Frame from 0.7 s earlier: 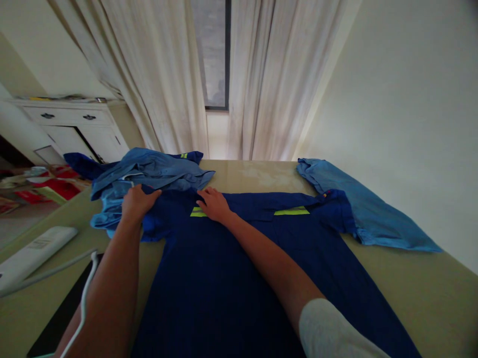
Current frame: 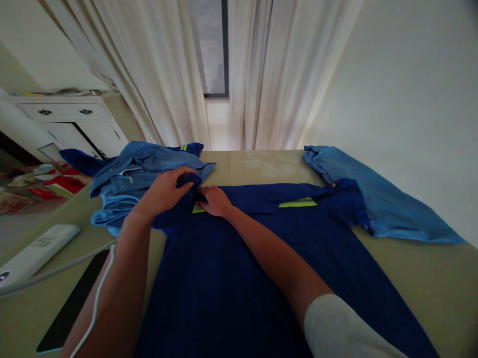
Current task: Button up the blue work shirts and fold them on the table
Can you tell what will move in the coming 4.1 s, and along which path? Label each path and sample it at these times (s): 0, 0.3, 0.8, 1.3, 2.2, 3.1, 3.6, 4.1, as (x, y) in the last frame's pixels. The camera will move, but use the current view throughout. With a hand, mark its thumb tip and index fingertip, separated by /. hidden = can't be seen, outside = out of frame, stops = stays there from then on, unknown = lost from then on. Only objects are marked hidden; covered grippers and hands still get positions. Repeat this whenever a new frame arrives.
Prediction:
dark blue work shirt: (246, 273) (247, 272) (249, 270) (251, 272) (259, 259) (246, 246) (239, 244) (239, 246)
left hand: (194, 182)/(198, 173) (212, 198)/(218, 191) (195, 217)/(193, 205) (194, 232)/(201, 204) (227, 208)/(220, 190) (319, 206)/(313, 193) (312, 215)/(315, 204) (318, 214)/(317, 204)
right hand: (196, 202)/(195, 192) (206, 185)/(202, 185) (208, 190)/(207, 184) (214, 189)/(212, 186) (338, 188)/(349, 182) (358, 198)/(352, 188) (322, 222)/(310, 206) (333, 220)/(314, 212)

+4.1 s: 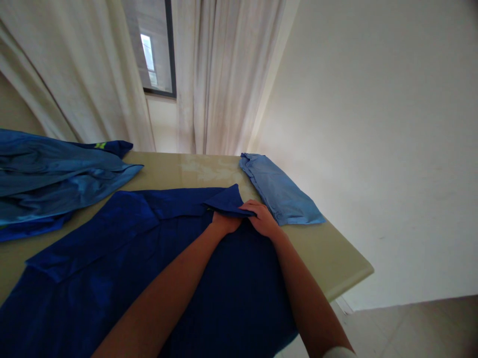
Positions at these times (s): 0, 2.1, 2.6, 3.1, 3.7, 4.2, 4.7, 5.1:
dark blue work shirt: (163, 257) (175, 286) (180, 282) (170, 322) (177, 224) (182, 258) (185, 263) (177, 274)
left hand: (242, 211)/(244, 203) outside outside unknown
right hand: (250, 215)/(235, 210) (300, 283)/(296, 269) (284, 354)/(282, 333) (340, 313)/(328, 312) (252, 211)/(257, 205) (277, 266)/(274, 246) (231, 227)/(229, 216) (239, 212)/(240, 214)

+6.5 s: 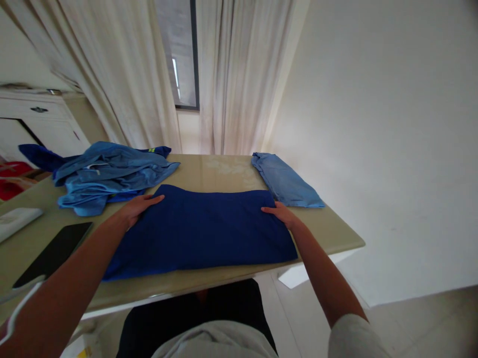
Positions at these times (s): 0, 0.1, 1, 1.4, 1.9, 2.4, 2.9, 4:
dark blue work shirt: (209, 229) (211, 231) (286, 187) stops
light blue work shirt with yellow stripes: (111, 173) (111, 173) (111, 173) (115, 172) (156, 177) (198, 220) (214, 232) (207, 232)
dark blue work shirt: (45, 159) (45, 159) (45, 159) (45, 159) (45, 159) (45, 159) (127, 175) (119, 171)
left hand: (168, 197)/(165, 200) (170, 195)/(168, 196) (242, 210)/(241, 209) (152, 185)/(139, 175) (194, 198)/(201, 200) (156, 195)/(164, 193) (133, 191)/(122, 184) (147, 189)/(142, 192)
right hand: (260, 210)/(261, 207) (265, 209)/(265, 206) (226, 174)/(227, 167) (219, 193)/(220, 186) (228, 182)/(225, 179) (224, 193)/(222, 195) (274, 228)/(268, 231) (253, 174)/(253, 176)

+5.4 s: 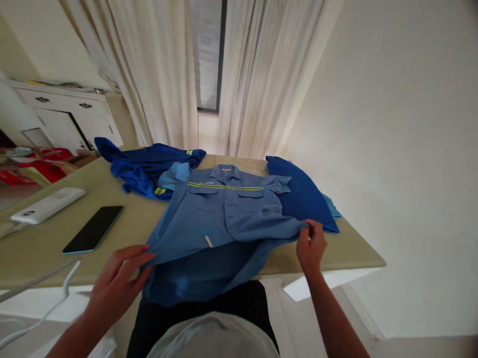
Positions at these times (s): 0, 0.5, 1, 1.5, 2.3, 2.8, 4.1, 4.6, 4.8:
light blue work shirt with yellow stripes: (223, 219) (228, 233) stops
left hand: (151, 260)/(155, 253) (127, 306)/(146, 290) (212, 222)/(214, 226) (228, 197)/(227, 197) (229, 196)/(230, 199) (228, 195)/(230, 198) (231, 203)/(228, 210) stops
right hand: (305, 225)/(302, 221) (312, 281)/(306, 268) (257, 227)/(255, 226) (230, 205)/(229, 204) (231, 203)/(230, 202) (230, 202)/(229, 203) (230, 220)/(231, 218) (229, 215)/(230, 215) (229, 213)/(232, 211)

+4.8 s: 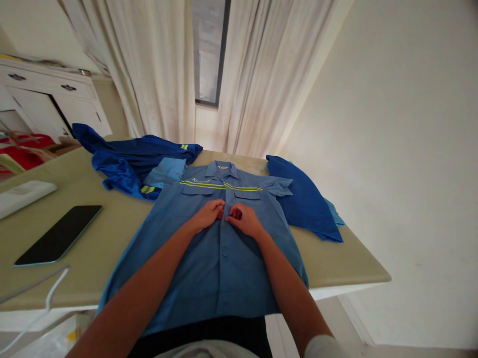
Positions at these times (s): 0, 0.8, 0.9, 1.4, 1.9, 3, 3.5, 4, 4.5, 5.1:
left hand: (229, 206)/(226, 212) (243, 226)/(233, 229) (244, 224)/(235, 229) (244, 227)/(240, 228) (241, 236)/(245, 238) (234, 241)/(242, 226) (232, 212)/(234, 205) (227, 209)/(231, 210) (226, 203)/(225, 201) (222, 202)/(226, 202)
right hand: (226, 217)/(229, 214) (232, 252)/(229, 254) (232, 250)/(231, 252) (236, 246)/(237, 251) (245, 236)/(244, 234) (234, 242)/(234, 227) (237, 225)/(237, 225) (231, 198)/(230, 200) (234, 198)/(234, 199) (228, 202)/(227, 200)

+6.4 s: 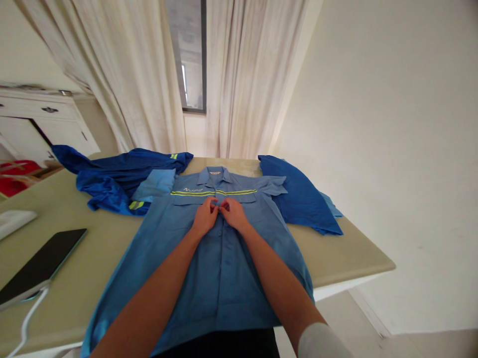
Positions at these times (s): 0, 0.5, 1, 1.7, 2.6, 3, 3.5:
left hand: (216, 208)/(219, 201) (219, 211)/(220, 206) (215, 207)/(214, 208) (219, 232)/(220, 230) (219, 233)/(222, 236) (219, 234)/(225, 229) (219, 232)/(223, 233)
right hand: (221, 209)/(220, 208) (220, 206)/(219, 208) (221, 205)/(225, 211) (230, 229)/(223, 219) (224, 233)/(222, 221) (226, 229)/(222, 224) (223, 237)/(219, 225)

